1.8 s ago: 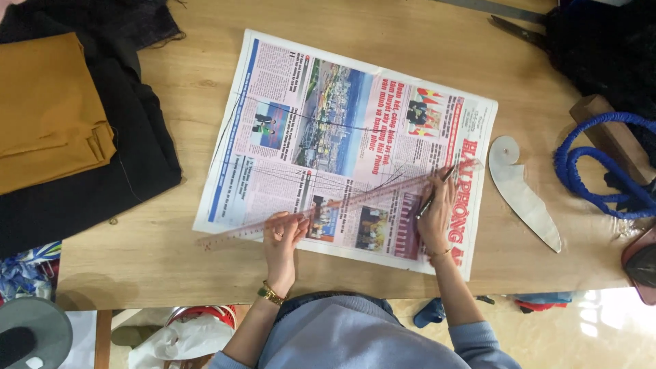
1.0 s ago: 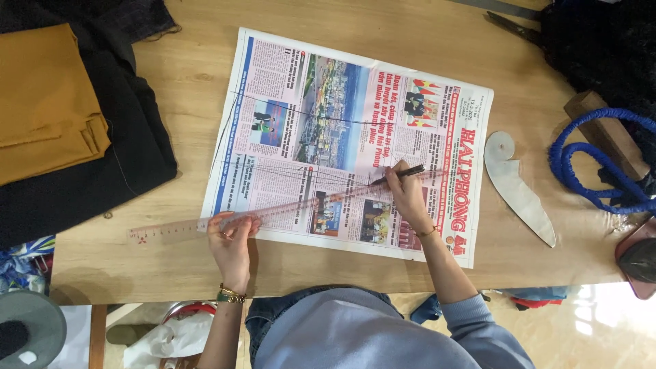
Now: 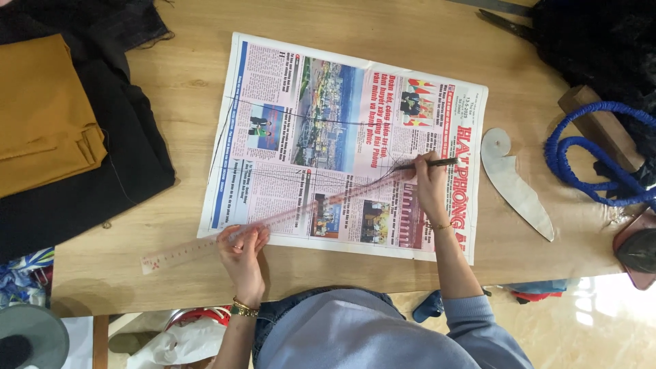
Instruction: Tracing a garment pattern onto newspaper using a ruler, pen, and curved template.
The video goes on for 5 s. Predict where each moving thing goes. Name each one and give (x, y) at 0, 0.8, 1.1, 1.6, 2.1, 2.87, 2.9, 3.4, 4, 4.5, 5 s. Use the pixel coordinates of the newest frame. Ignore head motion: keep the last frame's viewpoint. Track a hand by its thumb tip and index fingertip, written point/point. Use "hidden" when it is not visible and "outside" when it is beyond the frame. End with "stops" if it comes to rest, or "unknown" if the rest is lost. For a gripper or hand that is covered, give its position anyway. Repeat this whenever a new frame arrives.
long clear plastic ruler: (295, 213) (284, 217) (281, 211) (275, 207) (275, 202) (276, 193) (276, 193) (276, 192) (277, 186) (281, 184) (283, 185)
black pen: (426, 164) (395, 176) (393, 178) (388, 181) (388, 182) (380, 185) (375, 186) (368, 187) (370, 184) (341, 183) (317, 187)
left hand: (253, 228)/(236, 226) (241, 228)/(221, 225) (237, 221)/(220, 216) (239, 213)/(221, 207) (238, 206)/(221, 198) (238, 195)/(222, 186) (238, 195)/(222, 185) (237, 190)/(221, 181) (236, 182)/(222, 173) stops
right hand: (418, 159)/(411, 164) (384, 175)/(381, 179) (382, 177)/(379, 181) (375, 181)/(374, 185) (376, 183)/(373, 189) (366, 183)/(367, 187) (361, 185)/(363, 187) (355, 185)/(358, 189) (354, 182)/(358, 186) (326, 182)/(328, 186) (307, 186)/(304, 182)

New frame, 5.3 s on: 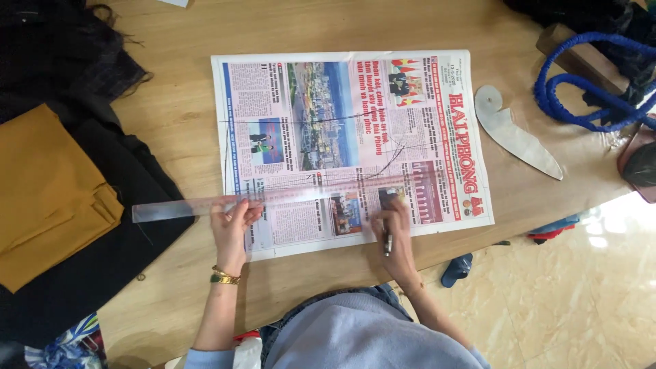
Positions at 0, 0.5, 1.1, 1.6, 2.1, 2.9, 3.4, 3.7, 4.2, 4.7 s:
printed newspaper: (352, 146) (338, 144) (309, 116) stops
long clear plastic ruler: (293, 195) (183, 153) (134, 327) (258, 140) (314, 197) stops
black pen: (388, 236) (414, 209) (388, 138) (391, 141) (407, 130) (387, 108) stops
left hand: (244, 201)/(231, 200) (104, 144)/(127, 144) outside/(1, 321) (255, 137)/(260, 127) (321, 167)/(325, 146) stops
right hand: (374, 223)/(374, 220) (396, 207)/(418, 193) (371, 146)/(385, 135) (376, 142)/(382, 136) (391, 122)/(386, 122) (374, 103)/(375, 106) stops

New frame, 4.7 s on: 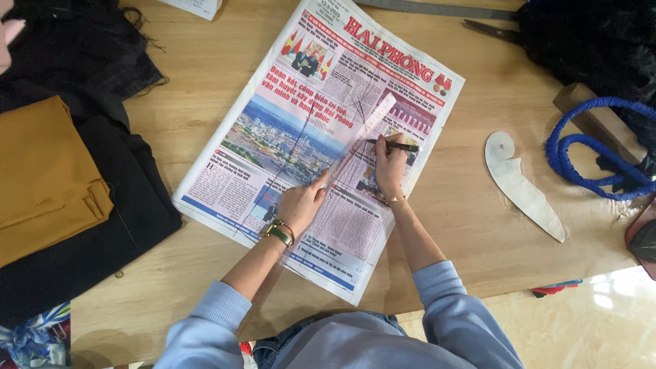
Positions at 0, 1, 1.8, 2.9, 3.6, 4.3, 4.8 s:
black pen: (394, 145) (383, 144) (368, 166) (374, 163) (417, 178) (394, 140) (380, 154)
left hand: (323, 196)/(329, 176) (327, 197)/(332, 177) (330, 197)/(333, 177) (329, 197)/(333, 178) (332, 188)/(340, 167) stops
right hand: (382, 137)/(383, 141) (370, 144)/(373, 146) (353, 168)/(357, 171) (359, 162)/(361, 165) (398, 171)/(398, 170) (379, 140)/(381, 139) (364, 155)/(366, 156)

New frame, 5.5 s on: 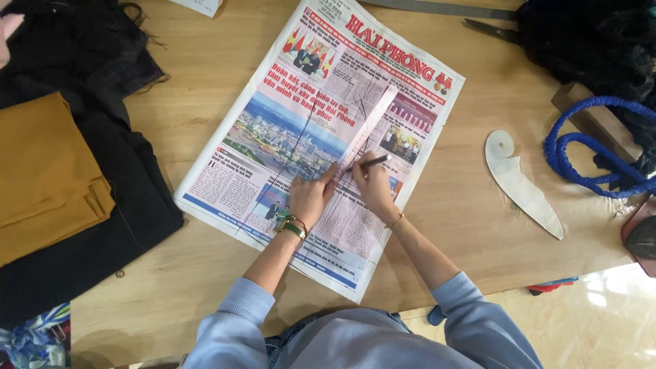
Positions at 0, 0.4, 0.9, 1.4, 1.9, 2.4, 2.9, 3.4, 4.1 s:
printed newspaper: (323, 138) (323, 138) (323, 138) (323, 138) (323, 138) (329, 142) (335, 145) (346, 131) (370, 162)
long clear plastic ruler: (315, 210) (313, 217) (336, 228) (437, 302) (484, 191) (530, 130) (509, 60) (576, 171) (576, 171)
black pen: (368, 164) (370, 159) (409, 251) (440, 289) (493, 262) (509, 142) (506, 74) (480, 177) hidden
left hand: (336, 184)/(339, 165) (335, 184)/(339, 166) (343, 207)/(348, 187) (397, 267)/(406, 242) (381, 252)/(371, 214) (387, 235)/(378, 222) (356, 219)/(353, 217) (331, 195)/(332, 190) (318, 211)/(320, 215)
right hand: (353, 167)/(356, 168) (356, 164)/(357, 166) (398, 237)/(391, 226) (436, 288)/(436, 282) (477, 250)/(488, 248) (494, 142)/(500, 128) (493, 74)/(502, 64) (462, 171)/(474, 164) (469, 204)/(483, 196)

